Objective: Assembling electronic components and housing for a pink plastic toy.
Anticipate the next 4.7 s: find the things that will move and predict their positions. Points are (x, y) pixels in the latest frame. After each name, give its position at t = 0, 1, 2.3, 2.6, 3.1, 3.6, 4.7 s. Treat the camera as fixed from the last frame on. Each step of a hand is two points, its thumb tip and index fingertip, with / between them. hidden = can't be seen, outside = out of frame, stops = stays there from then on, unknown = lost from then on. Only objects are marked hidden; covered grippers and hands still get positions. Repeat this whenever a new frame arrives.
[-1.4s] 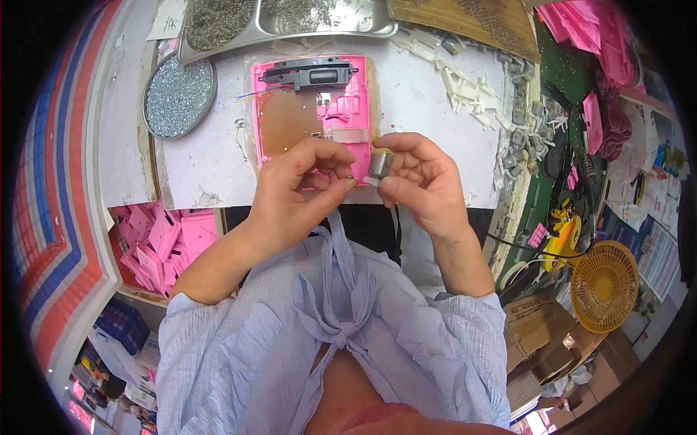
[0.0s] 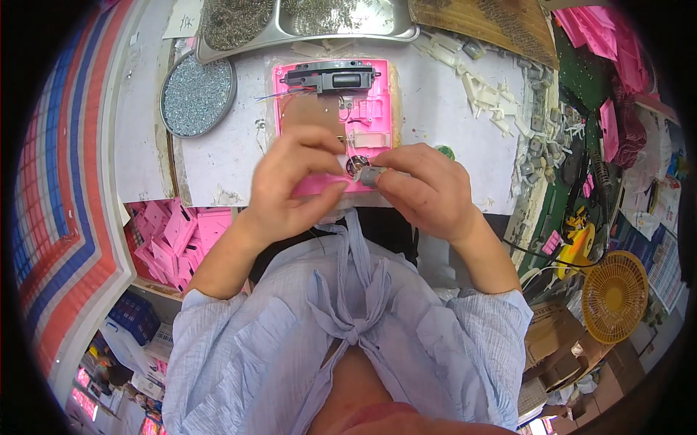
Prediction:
small grey metal motor: (370, 175) (370, 107) hidden hidden hidden hidden (376, 107)
left hand: (339, 177)/(334, 158) (306, 138)/(298, 132) (267, 138)/(255, 132) (273, 134)/(260, 126) (251, 127)/(243, 119) (345, 106)/(352, 91) (362, 119)/(360, 111)
right hand: (384, 187)/(378, 175) (372, 114)/(371, 95) (319, 121)/(307, 110) (312, 128)/(312, 119) (316, 122)/(312, 113) (364, 105)/(371, 95) (613, 222)/(607, 210)

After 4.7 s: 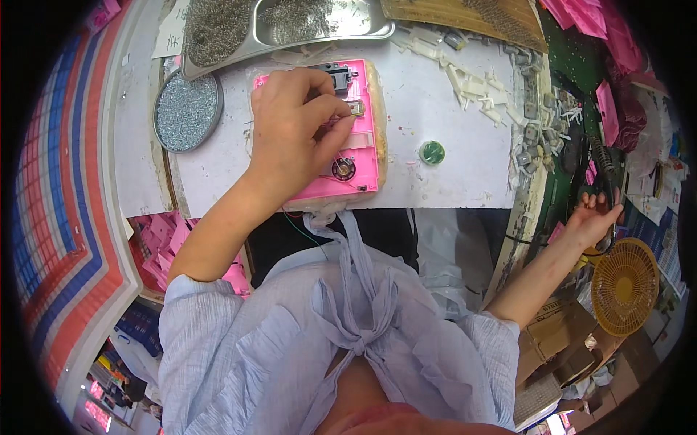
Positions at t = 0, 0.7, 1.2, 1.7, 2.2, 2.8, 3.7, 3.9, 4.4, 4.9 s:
black soldering iron: (606, 185) (446, 182) (433, 173) (437, 179) (427, 176) (449, 181) (430, 166) (425, 164) (439, 173) (456, 165)
left hand: (344, 121)/(339, 113) (343, 120)/(340, 112) (342, 120)/(339, 114) (343, 120)/(339, 112) (343, 119)/(340, 112) (343, 120)/(338, 111) (344, 113)/(341, 107) (346, 113)/(343, 107) (347, 113)/(341, 107) (273, 131)/(253, 106)
right hand: (618, 207)/(612, 195) (432, 184)/(446, 162) (411, 173)/(425, 152) (419, 179)/(434, 158) (410, 177)/(422, 157) (431, 179)/(447, 161) (410, 167)/(422, 146) (406, 165)/(419, 145) (425, 173)/(437, 154) (440, 167)/(458, 149)

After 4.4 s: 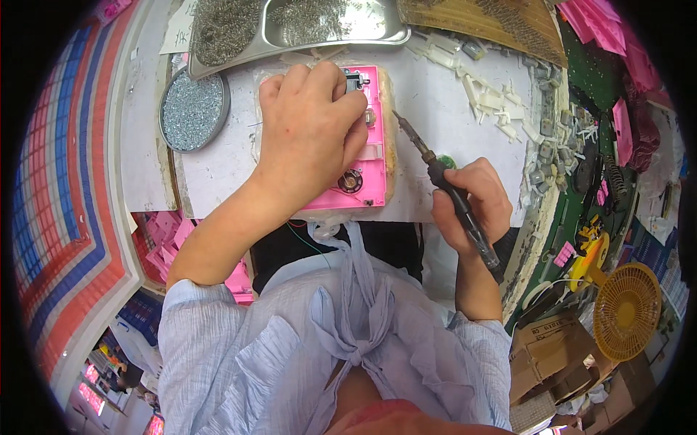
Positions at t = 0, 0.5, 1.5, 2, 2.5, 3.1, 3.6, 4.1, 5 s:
black soldering iron: (449, 190) (467, 183) (382, 99) (369, 95) (412, 122) (398, 172) (390, 171) (398, 172) (393, 164)
left hand: (357, 121)/(351, 115) (280, 136)/(260, 109) (321, 114)/(319, 108) (316, 117)/(312, 109) (318, 117)/(307, 112) (310, 114)/(301, 109) (311, 115)/(302, 109) (310, 115)/(302, 110) (315, 112)/(304, 108)
right hand: (434, 189)/(449, 171) (451, 184)/(470, 167) (344, 124)/(358, 64) (337, 106)/(338, 52) (378, 142)/(386, 108) (384, 171)/(386, 151) (376, 171)/(374, 158) (384, 169)/(382, 152) (381, 162)/(375, 146)

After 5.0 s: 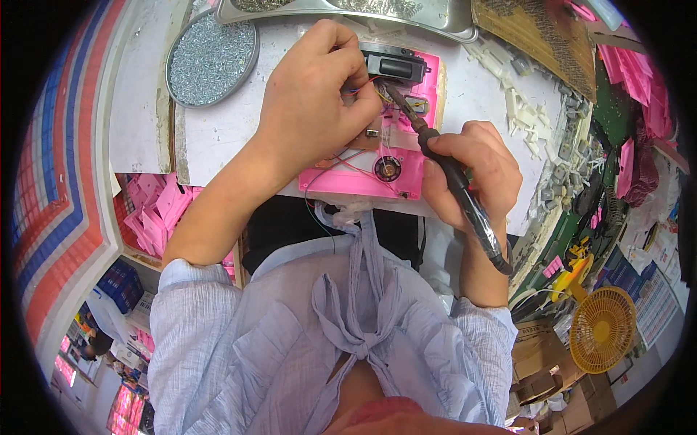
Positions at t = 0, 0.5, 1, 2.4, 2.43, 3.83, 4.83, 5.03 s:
black soldering iron: (445, 163) (447, 163) (479, 185) (499, 192) (500, 193) (476, 212) (475, 218) (473, 218)
left hand: (362, 87)/(353, 79) (362, 86)/(353, 80) (362, 86)/(351, 78) (381, 151)/(384, 142) (382, 152)/(384, 142) (371, 152)/(382, 141) (371, 160)/(389, 150) (370, 161)/(389, 148)
right hand: (428, 157)/(436, 141) (428, 155)/(434, 141) (462, 179)/(480, 166) (487, 187)/(506, 175) (486, 188)/(506, 176) (462, 215)/(466, 193) (460, 219)/(465, 202) (458, 217)/(462, 199)

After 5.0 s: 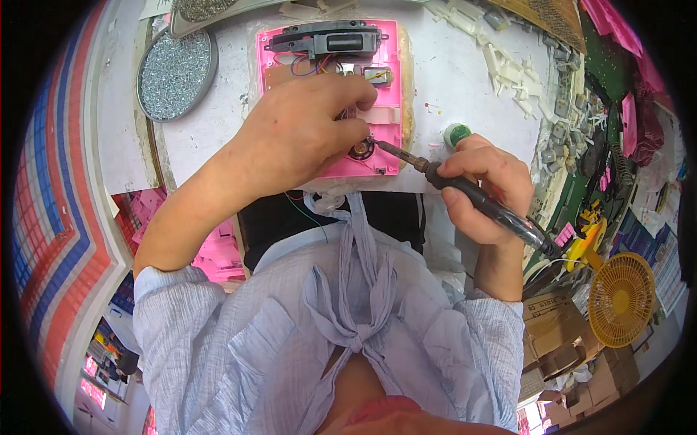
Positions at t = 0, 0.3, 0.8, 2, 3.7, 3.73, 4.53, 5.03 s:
black soldering iron: (461, 187) (458, 183) (559, 214) hidden hidden hidden hidden hidden
left hand: (345, 143)/(359, 126) (345, 147)/(363, 128) (344, 144)/(348, 132) (325, 145)/(353, 128) (356, 89)/(357, 75) (353, 88)/(354, 74) (371, 61)/(373, 40) (364, 40)/(374, 26)
right hand: (445, 189)/(444, 168) (443, 185)/(442, 161) (563, 221)/(565, 197) (549, 177)/(557, 170) (386, 86)/(396, 82) (383, 89)/(393, 84) unknown

